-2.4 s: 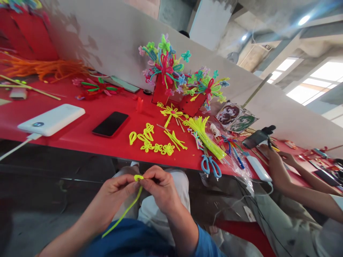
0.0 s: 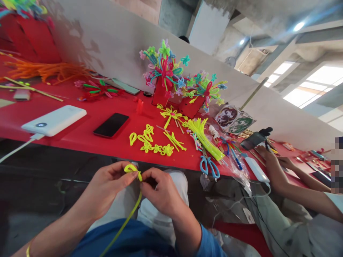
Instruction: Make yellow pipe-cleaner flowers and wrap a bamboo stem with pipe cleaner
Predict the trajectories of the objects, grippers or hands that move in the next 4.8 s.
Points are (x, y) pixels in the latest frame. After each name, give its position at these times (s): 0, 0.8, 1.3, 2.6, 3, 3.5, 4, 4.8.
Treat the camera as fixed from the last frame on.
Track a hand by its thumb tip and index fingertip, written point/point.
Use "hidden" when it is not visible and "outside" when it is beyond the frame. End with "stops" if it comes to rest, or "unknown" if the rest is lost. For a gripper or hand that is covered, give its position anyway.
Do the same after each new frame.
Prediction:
yellow pipe cleaner: (136, 173) (139, 186) (136, 181) (135, 178) (136, 179) (139, 184) (137, 181) (136, 182)
left hand: (140, 176)/(135, 173) (145, 192)/(139, 195) (145, 185)/(140, 186) (139, 177)/(135, 178) (140, 179)/(135, 179) (147, 189)/(142, 192) (142, 185)/(136, 187) (142, 186)/(139, 190)
right hand: (140, 185)/(138, 185) (146, 185)/(140, 189) (142, 181)/(137, 184) (139, 183)/(138, 182) (144, 184)/(139, 185) (142, 179)/(137, 181) (138, 184)/(140, 184) (138, 183)/(139, 178)

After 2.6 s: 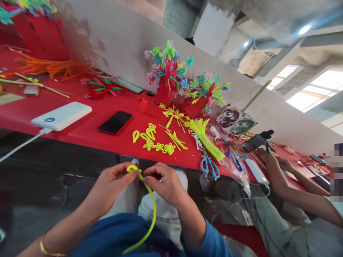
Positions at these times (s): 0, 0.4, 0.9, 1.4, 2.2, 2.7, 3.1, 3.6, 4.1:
yellow pipe cleaner: (138, 173) (139, 173) (142, 179) (140, 176) (139, 176) (140, 180) (140, 182) (142, 181) (146, 178)
left hand: (142, 172)/(138, 173) (144, 173)/(137, 174) (149, 183)/(144, 187) (145, 179)/(139, 182) (145, 180)/(142, 184) (148, 183)/(142, 188) (145, 184)/(144, 190) (149, 183)/(146, 189) (151, 178)/(150, 185)
right hand: (142, 178)/(141, 177) (147, 179)/(142, 180) (145, 174)/(140, 176) (141, 179)/(142, 179) (141, 177)/(142, 173) (144, 179)/(141, 182) (144, 182)/(141, 184) (148, 181)/(149, 184) (152, 178)/(151, 183)

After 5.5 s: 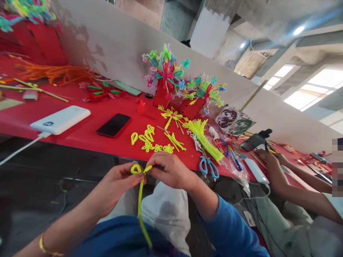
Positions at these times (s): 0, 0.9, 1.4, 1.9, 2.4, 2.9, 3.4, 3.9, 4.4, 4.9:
yellow pipe cleaner: (141, 171) (140, 166) (137, 165) (139, 166) (138, 166) (136, 164) (137, 168) (138, 170) (138, 169) (137, 172)
left hand: (147, 176)/(142, 180) (141, 168)/(138, 168) (140, 165)/(134, 165) (144, 166)/(138, 166) (141, 165)/(137, 168) (140, 167)/(137, 168) (141, 172)/(137, 171) (145, 176)/(139, 175) (144, 173)/(138, 173) (145, 176)/(140, 175)
right hand: (146, 170)/(147, 174) (140, 166)/(139, 170) (137, 167)/(136, 168) (140, 170)/(141, 169) (140, 168)/(139, 168) (140, 175)/(138, 174) (144, 171)/(141, 173) (141, 168)/(144, 169) (143, 167)/(145, 169) (143, 171)/(139, 171)

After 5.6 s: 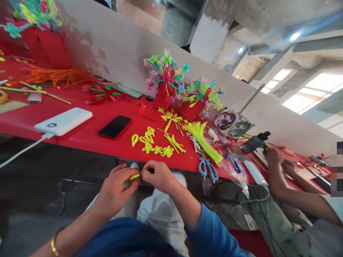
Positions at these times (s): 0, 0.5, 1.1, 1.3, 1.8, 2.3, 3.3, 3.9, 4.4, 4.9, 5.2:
left hand: (140, 179)/(141, 178) (141, 174)/(136, 172) (145, 174)/(139, 174) (147, 179)/(140, 179) (143, 173)/(140, 173) (144, 173)/(143, 175) (141, 174)/(139, 172) (141, 181)/(142, 179) (143, 178)/(142, 176) (146, 181)/(143, 182) (145, 180)/(145, 178)
right hand: (141, 174)/(143, 177) (139, 172)/(140, 174) (141, 172)/(141, 175) (141, 172)/(141, 174) (140, 174)/(137, 167) (141, 176)/(138, 170) (140, 177)/(140, 179) (144, 177)/(138, 179) (145, 176)/(141, 177) (146, 176)/(141, 175) (148, 175)/(142, 175)

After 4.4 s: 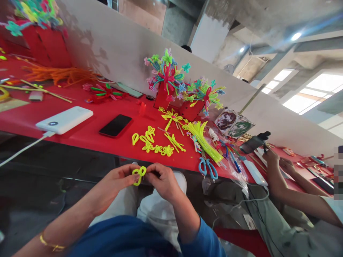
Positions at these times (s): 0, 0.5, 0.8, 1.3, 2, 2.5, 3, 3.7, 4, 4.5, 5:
yellow pipe cleaner: (139, 174) (139, 177) (140, 179) (141, 178) (139, 175) (139, 172) (138, 172) (138, 173) (138, 174) (138, 173) (136, 167)
left hand: (143, 176)/(142, 175) (146, 179)/(143, 181) (145, 178)/(145, 176) (147, 179)/(142, 180) (144, 172)/(140, 174) (144, 169)/(143, 167) (145, 175)/(141, 172) (143, 172)/(138, 169) (144, 172)/(140, 171) (144, 172)/(141, 170) (141, 169)/(136, 166)
right hand: (145, 175)/(141, 175) (146, 175)/(141, 174) (149, 173)/(142, 174) (145, 172)/(147, 174) (146, 171)/(142, 174) (146, 169)/(142, 171) (142, 171)/(144, 174) (142, 172)/(144, 174) (143, 169)/(145, 172) (142, 165)/(145, 170) (135, 177)/(137, 175)

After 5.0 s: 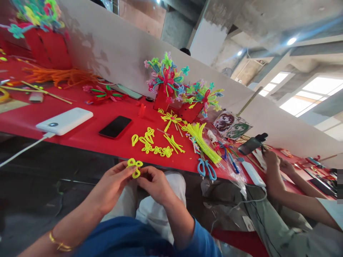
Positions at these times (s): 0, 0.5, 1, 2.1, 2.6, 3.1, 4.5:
yellow pipe cleaner: (135, 168) (138, 169) (135, 175) (138, 178) (139, 179) (138, 179) (137, 176)
left hand: (141, 170)/(136, 167) (140, 170)/(137, 169) (142, 176)/(138, 174) (143, 179)/(140, 177) (142, 174)/(140, 175) (142, 179)/(139, 176) (139, 171)/(138, 172)
right hand: (135, 178)/(136, 176) (141, 178)/(138, 177) (143, 181)/(139, 180) (143, 175)/(141, 177) (142, 174)/(142, 177) (139, 172)/(142, 176) (143, 177)/(139, 178)

